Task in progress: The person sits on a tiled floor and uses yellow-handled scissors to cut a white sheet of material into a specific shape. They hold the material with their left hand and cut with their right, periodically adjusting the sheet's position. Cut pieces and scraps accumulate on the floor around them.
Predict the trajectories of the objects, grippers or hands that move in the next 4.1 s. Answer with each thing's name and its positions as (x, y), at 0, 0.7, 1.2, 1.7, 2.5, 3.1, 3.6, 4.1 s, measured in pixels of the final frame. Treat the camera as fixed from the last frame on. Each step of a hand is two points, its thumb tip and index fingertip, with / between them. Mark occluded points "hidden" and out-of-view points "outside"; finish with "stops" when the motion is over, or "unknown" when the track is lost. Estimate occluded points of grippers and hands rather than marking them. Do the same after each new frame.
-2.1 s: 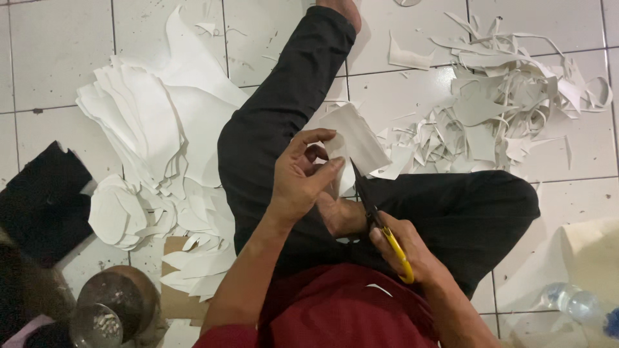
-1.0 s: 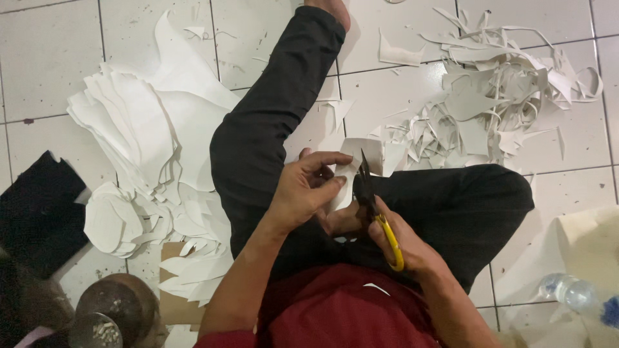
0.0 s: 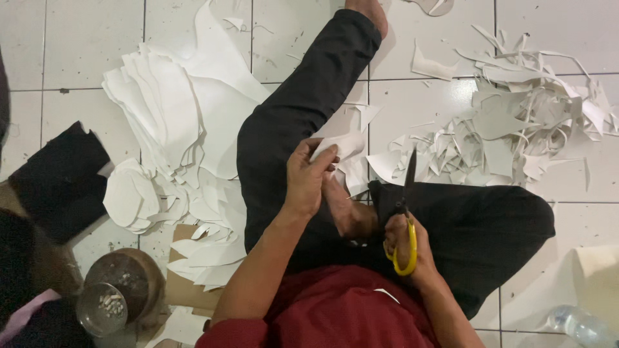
yellow-handled scissors: (404, 211) (382, 222) (387, 219) (388, 218) (387, 226) (389, 222) (391, 228) (394, 227)
white piece trimmed to a U shape: (339, 148) (366, 139) (371, 140) (373, 141) (373, 145) (382, 163) (383, 164) (390, 175)
left hand: (336, 150)/(328, 143) (371, 169)/(363, 139) (378, 175)/(370, 145) (374, 176)/(366, 144) (367, 174)/(365, 139) (372, 185)/(378, 145) (364, 179)/(376, 149) (373, 189)/(395, 157)
right hand: (397, 218)/(386, 228) (376, 230)/(364, 224) (380, 222)/(369, 226) (382, 225)/(377, 234) (380, 236)/(379, 244) (383, 226)/(376, 233) (384, 240)/(379, 248) (387, 236)/(375, 243)

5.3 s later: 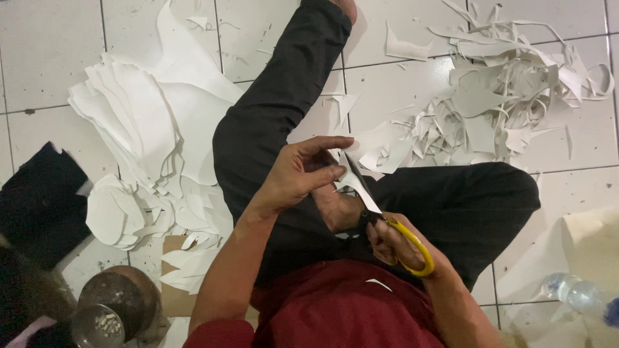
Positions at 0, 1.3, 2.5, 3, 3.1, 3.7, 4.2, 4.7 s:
white piece trimmed to a U shape: (358, 164) (354, 156) (359, 176) (369, 186) (367, 186) (374, 179) (376, 175) (376, 181)
left hand: (344, 174)/(347, 142) (345, 168)/(342, 141) (346, 169)/(354, 140) (353, 177)/(363, 143) (352, 173)/(362, 142) (354, 174)/(349, 140) (360, 173)/(348, 141) (367, 172)/(357, 145)
right hand: (373, 226)/(367, 240) (368, 229)/(370, 240) (370, 224)/(367, 237) (375, 224)/(366, 238) (377, 225)/(369, 241) (377, 225)/(373, 241) (371, 219)/(367, 234) (370, 220)/(361, 214)

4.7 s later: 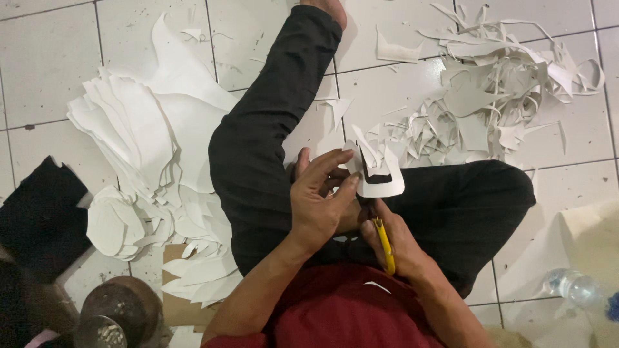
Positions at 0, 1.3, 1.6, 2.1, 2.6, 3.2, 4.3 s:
yellow-handled scissors: (374, 213) (382, 210) (381, 202) (391, 194) (404, 192) (413, 185) (388, 196)
white piece trimmed to a U shape: (369, 185) (368, 201) (298, 192) (135, 227) (166, 217) stops
flared white sheet piece: hidden hidden (361, 159) (361, 159) (361, 159) (363, 158) (349, 152)
left hand: (359, 177)/(348, 151) (359, 189)/(354, 160) (283, 187)/(265, 157) (127, 233)/(105, 224) (189, 234)/(155, 233) (364, 154)/(356, 133) (350, 168)/(346, 153)
right hand: (365, 223)/(357, 218) (371, 218)/(379, 234) (375, 209)/(372, 223) (389, 194)/(378, 213) (398, 191)/(387, 207) (407, 184)/(395, 198) (375, 202)/(384, 213)

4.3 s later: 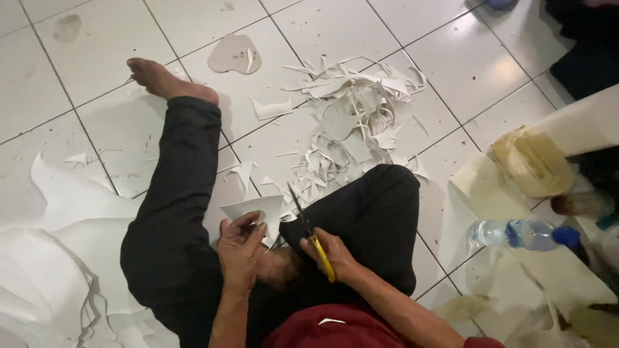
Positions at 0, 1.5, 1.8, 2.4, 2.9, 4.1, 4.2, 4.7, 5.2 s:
yellow-handled scissors: (310, 234) (304, 253) (304, 250) (302, 253) (307, 257) (308, 244) (309, 244) (307, 246) (304, 239)
flared white sheet piece: (257, 212) (254, 202) (249, 203) (254, 201) (261, 205) (272, 211) (273, 210) (262, 207) (261, 207)
left hand: (264, 225)/(255, 214) (262, 218)/(247, 200) (271, 213)/(252, 207) (266, 216)/(254, 201) (270, 227)/(256, 199) (279, 223)/(270, 204) (281, 222)/(270, 203) (277, 220)/(261, 201) (288, 222)/(271, 201)
right hand: (301, 245)/(314, 250) (301, 264)/(294, 270) (299, 262)/(292, 265) (298, 267)/(294, 268) (306, 268)/(296, 271) (302, 255)/(296, 263) (304, 255)/(300, 262) (302, 255)/(301, 268) (298, 245)/(289, 251)

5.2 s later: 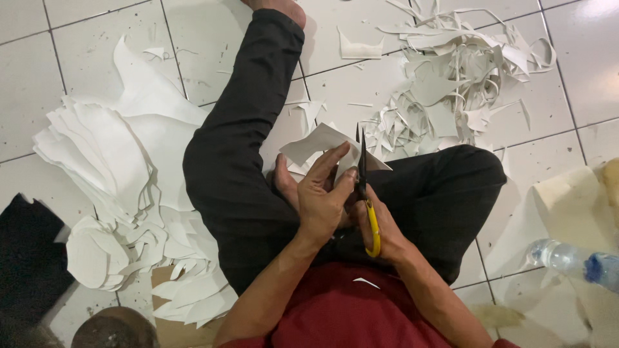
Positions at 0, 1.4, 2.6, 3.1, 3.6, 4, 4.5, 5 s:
yellow-handled scissors: (366, 195) (356, 210) (363, 198) (369, 205) (372, 217) (371, 217) (366, 213) (371, 214)
flared white sheet piece: (334, 149) (300, 145) (320, 155) (321, 152) (318, 156) (315, 158) (331, 174) (338, 176)
left hand: (357, 173)/(347, 145) (339, 160)/(322, 140) (349, 170)/(339, 149) (343, 176)/(328, 140) (330, 186)/(326, 148) (323, 185)/(324, 151) (332, 182)/(330, 151) (338, 180)/(332, 149)
right hand: (358, 199)/(345, 202) (351, 219)/(345, 226) (353, 207)/(345, 211) (362, 213)/(358, 221) (370, 226)/(370, 233) (367, 231)/(368, 236) (358, 223)/(350, 232) (362, 224)/(362, 226)

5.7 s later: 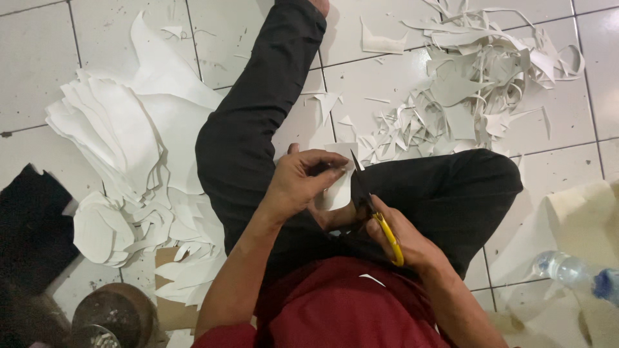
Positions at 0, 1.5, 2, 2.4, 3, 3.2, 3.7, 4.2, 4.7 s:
flared white sheet piece: (337, 174) (304, 133) (334, 122) (335, 129) (344, 133) (343, 133) (340, 138) (352, 156) (352, 150)
left hand: (344, 175)/(345, 163) (321, 157)/(297, 127) (339, 158)/(330, 127) (343, 164)/(338, 130) (342, 168)/(341, 134) (343, 169)/(339, 133) (336, 166)/(337, 137) (342, 180)/(346, 139) (339, 175)/(344, 140)
right hand: (365, 222)/(356, 220) (357, 216)/(358, 222) (361, 217)/(346, 212) (362, 213)/(348, 212) (362, 217)/(357, 221) (361, 217)/(359, 224) (365, 226)/(367, 234) (361, 222)/(356, 225) (367, 220)/(366, 230)

